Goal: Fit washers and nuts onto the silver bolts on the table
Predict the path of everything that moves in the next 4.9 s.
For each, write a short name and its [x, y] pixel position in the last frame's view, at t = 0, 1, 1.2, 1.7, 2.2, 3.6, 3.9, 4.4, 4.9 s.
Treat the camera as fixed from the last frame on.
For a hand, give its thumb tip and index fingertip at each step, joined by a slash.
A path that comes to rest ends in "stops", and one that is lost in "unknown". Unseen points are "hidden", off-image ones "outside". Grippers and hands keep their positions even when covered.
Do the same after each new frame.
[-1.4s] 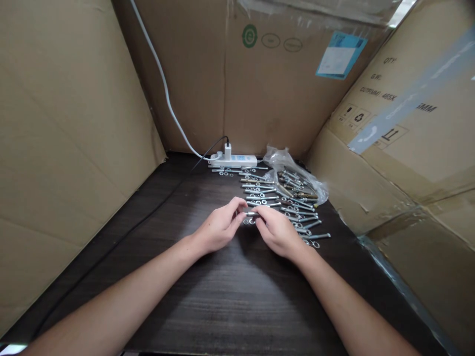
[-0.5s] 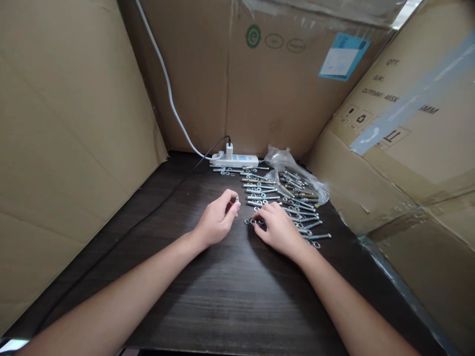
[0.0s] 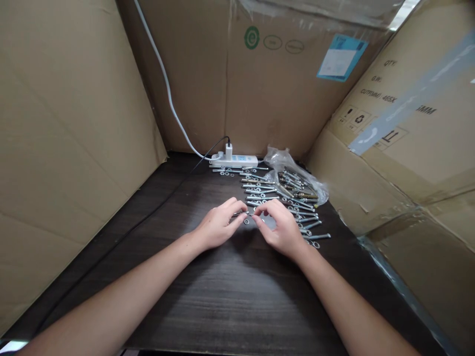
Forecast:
right hand: [256, 217]/[256, 219] [249, 226]/[247, 224] [250, 227]/[249, 226] [250, 230]/[251, 229] [253, 219]/[250, 221] [259, 219]/[254, 213] [256, 221]/[249, 214] [253, 220]/[252, 221] [257, 216]/[261, 231]

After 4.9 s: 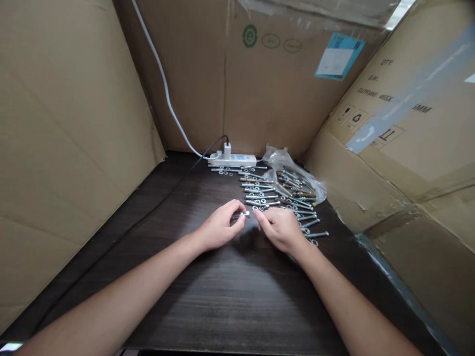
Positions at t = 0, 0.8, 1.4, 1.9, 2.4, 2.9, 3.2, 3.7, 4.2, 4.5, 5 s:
right hand: [256, 214]/[260, 229] [253, 217]/[253, 225] [252, 220]/[251, 222] [253, 220]/[253, 226] [253, 220]/[254, 227] [253, 219]/[257, 230] [252, 223]/[253, 226] stops

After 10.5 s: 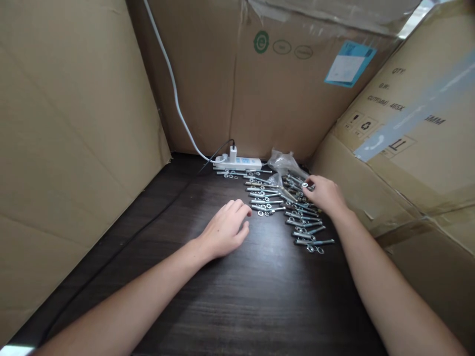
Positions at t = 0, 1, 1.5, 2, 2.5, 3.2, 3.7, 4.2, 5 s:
long silver bolt: [323, 242] [318, 244] [278, 235] [261, 218] [258, 219] [253, 223] [244, 215] [244, 209] [250, 221]
silver bolt sleeve: [303, 242] [303, 242] [260, 240] [251, 213] [249, 212] [251, 224] [242, 220] [241, 214] [247, 223]
flat washer: [321, 250] [321, 250] [321, 250] [321, 250] [321, 250] [321, 250] [321, 250] [321, 250] [291, 215]
left hand: [247, 224]/[252, 221] [248, 228]/[251, 233] [253, 244]/[252, 241] [242, 210]/[241, 211] [244, 210]/[242, 212] [254, 223]/[246, 229] [252, 222]/[251, 233] [249, 218]/[238, 228] [253, 229]/[243, 239]
right hand: [304, 188]/[305, 186] [326, 242]/[320, 241] [293, 234]/[287, 234] [268, 220]/[263, 219] [262, 221]/[258, 220] [257, 231]/[251, 226] [255, 238]/[247, 221] [327, 249]/[322, 245] [298, 222]/[291, 221]

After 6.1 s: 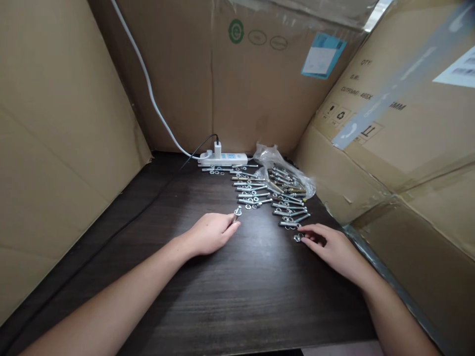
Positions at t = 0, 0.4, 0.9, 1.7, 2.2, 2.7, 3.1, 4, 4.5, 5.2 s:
thin spring washer: [302, 237] [303, 237] [242, 209] [239, 213] [241, 213] [243, 219] [245, 216] hidden hidden hidden
silver hex nut: [297, 238] [297, 238] [297, 238] [297, 238] [270, 220] [246, 215] [248, 213] [245, 219] stops
left hand: [241, 224]/[230, 234] [241, 225]/[230, 235] [239, 228]/[231, 235] [240, 225]/[230, 235] [240, 226]/[231, 234] [240, 231]/[234, 235] [241, 230]/[233, 235] [245, 218]/[243, 224] stops
right hand: [305, 239]/[298, 233] [303, 237]/[303, 240] [250, 210]/[243, 211] [300, 246]/[294, 238] [273, 226]/[271, 221] [248, 222]/[245, 214] [251, 220]/[246, 213] [248, 219]/[250, 226] [250, 219]/[256, 235] [248, 224]/[243, 215]

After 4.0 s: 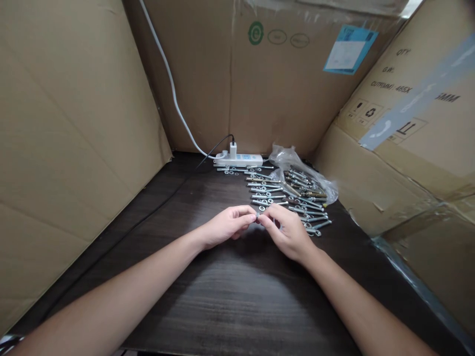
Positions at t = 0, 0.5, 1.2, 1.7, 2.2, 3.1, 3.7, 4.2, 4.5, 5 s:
silver bolt sleeve: hidden hidden hidden hidden hidden [250, 221] [249, 221] [254, 216] [257, 214] [259, 216]
flat washer: [257, 216] [256, 216] [257, 217] [256, 217] [257, 215] [256, 219] [255, 219] [258, 214] [260, 211] [264, 206]
silver hex nut: [258, 218] [259, 215] [259, 217] [258, 217] [258, 215] [258, 219] [258, 219] [266, 213] [270, 210] [266, 204]
left hand: [259, 216]/[256, 223] [259, 217]/[256, 223] [259, 219]/[259, 224] [259, 218]/[258, 225] [259, 218]/[256, 226] [257, 216]/[248, 227] [257, 216]/[247, 227] [260, 222]/[254, 233] [253, 209]/[247, 225] [258, 222]/[255, 230]
right hand: [261, 218]/[263, 225] [264, 219]/[270, 235] [262, 224]/[256, 214] [262, 225]/[253, 213] [264, 225]/[254, 210] [265, 215]/[272, 232] [263, 218]/[262, 225] [260, 222]/[265, 231] [269, 212]/[273, 222] [266, 209]/[261, 208]

